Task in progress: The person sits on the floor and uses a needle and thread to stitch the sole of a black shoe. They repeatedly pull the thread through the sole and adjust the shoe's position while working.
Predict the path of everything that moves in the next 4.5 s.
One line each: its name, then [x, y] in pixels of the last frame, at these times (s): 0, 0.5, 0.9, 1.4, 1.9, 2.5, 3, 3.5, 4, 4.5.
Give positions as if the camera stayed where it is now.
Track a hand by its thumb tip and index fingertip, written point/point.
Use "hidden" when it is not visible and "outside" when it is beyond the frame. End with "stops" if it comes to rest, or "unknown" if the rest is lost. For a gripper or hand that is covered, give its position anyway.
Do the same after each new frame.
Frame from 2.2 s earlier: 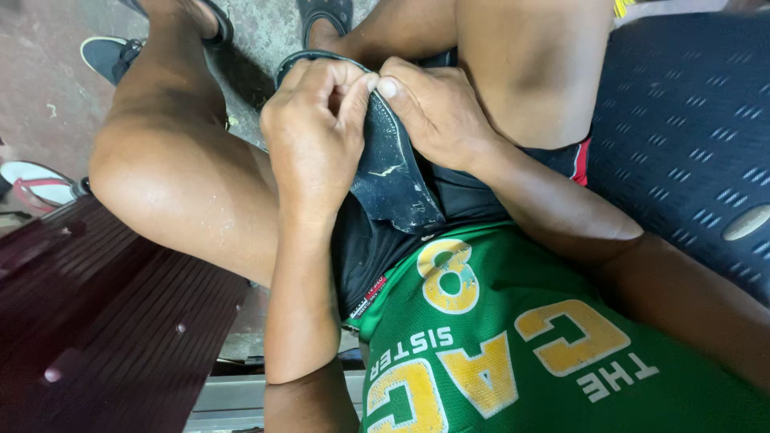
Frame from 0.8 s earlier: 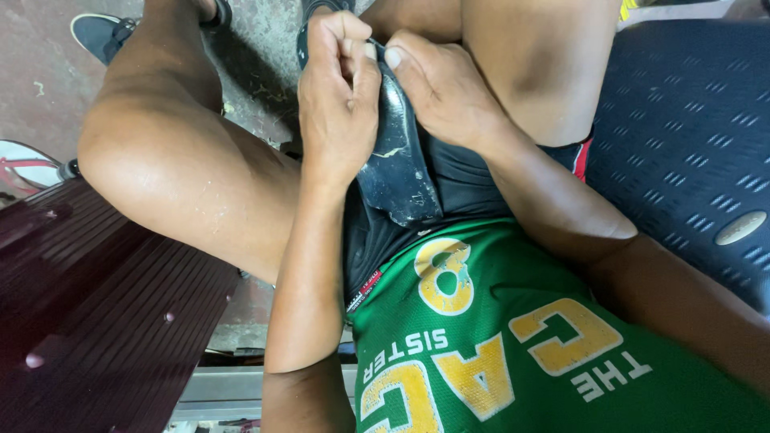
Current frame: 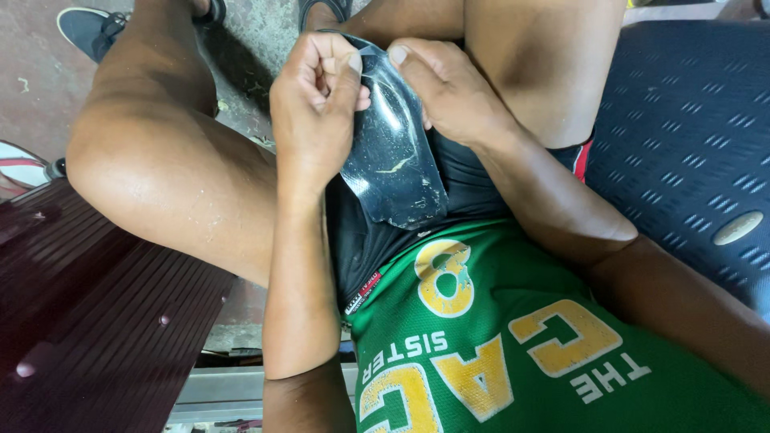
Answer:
black rubber shoe sole: [383, 126] [386, 115] [382, 110] [383, 114] [378, 112] [370, 114] [362, 103] [374, 104] [364, 119] [360, 110]
left hand: [355, 55]/[355, 60] [369, 70]/[359, 61] [358, 57]/[362, 62] [375, 57]/[360, 47] [376, 88]/[368, 99] [361, 93]/[362, 100] [337, 76]/[343, 79] [350, 72]/[343, 67] [360, 99]/[352, 104] [342, 80]/[338, 90]
right hand: [395, 54]/[396, 87] [392, 50]/[399, 53] [393, 43]/[397, 59] [393, 48]/[396, 56] [387, 57]/[386, 58] [375, 56]/[375, 63] [371, 53]/[377, 49] [373, 53]/[375, 49] [376, 60]/[374, 60] [374, 50]/[373, 46]

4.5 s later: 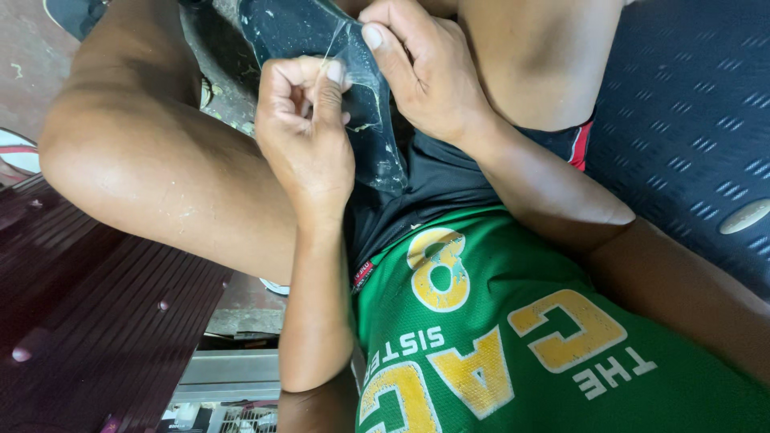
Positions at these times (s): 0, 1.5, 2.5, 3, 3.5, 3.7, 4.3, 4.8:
black rubber shoe sole: [355, 96] [374, 97] [386, 120] [369, 114] [336, 94] [356, 107] [360, 134] [379, 148]
left hand: [334, 64]/[330, 74] [377, 108]/[370, 64] [381, 116]/[372, 117] [347, 110]/[341, 114] [351, 101]/[305, 88] [339, 84]/[310, 81] [354, 94]/[323, 81] [337, 114]/[338, 98]
right hand: [369, 29]/[368, 25] [365, 8]/[366, 29] [362, 28]/[368, 67] [361, 28]/[359, 57] [358, 32]/[357, 57] [355, 28]/[357, 61] [359, 76]/[361, 94] [370, 85]/[368, 109]

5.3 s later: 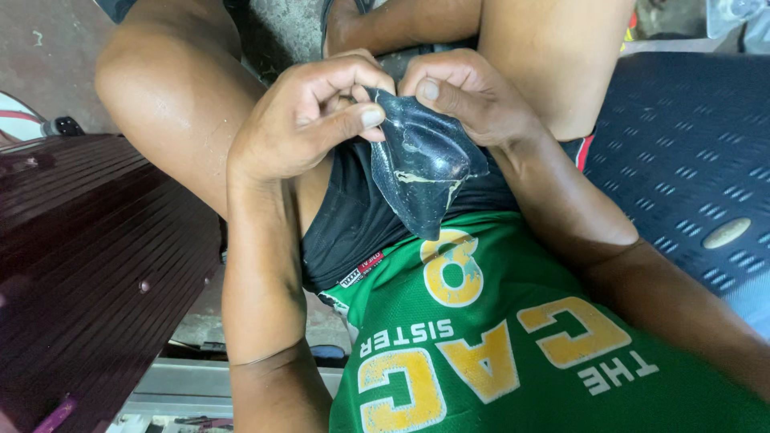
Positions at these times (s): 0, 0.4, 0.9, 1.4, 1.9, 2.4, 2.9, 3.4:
black rubber shoe sole: [415, 144] [410, 157] [389, 172] [379, 179] [363, 144] [363, 133] [373, 127] [389, 127]
left hand: [379, 116]/[388, 109] [380, 101]/[388, 105] [381, 143]/[369, 101] [357, 92]/[378, 94] [347, 41]/[346, 52] [352, 65]/[344, 25] [350, 59]/[350, 34] [367, 20]/[368, 13]
right hand: [423, 90]/[411, 115] [416, 99]/[406, 117] [423, 106]/[409, 120] [399, 117]/[355, 110] [374, 91]/[355, 86] [386, 83]/[362, 76] [387, 85]/[389, 93] [412, 51]/[379, 53]

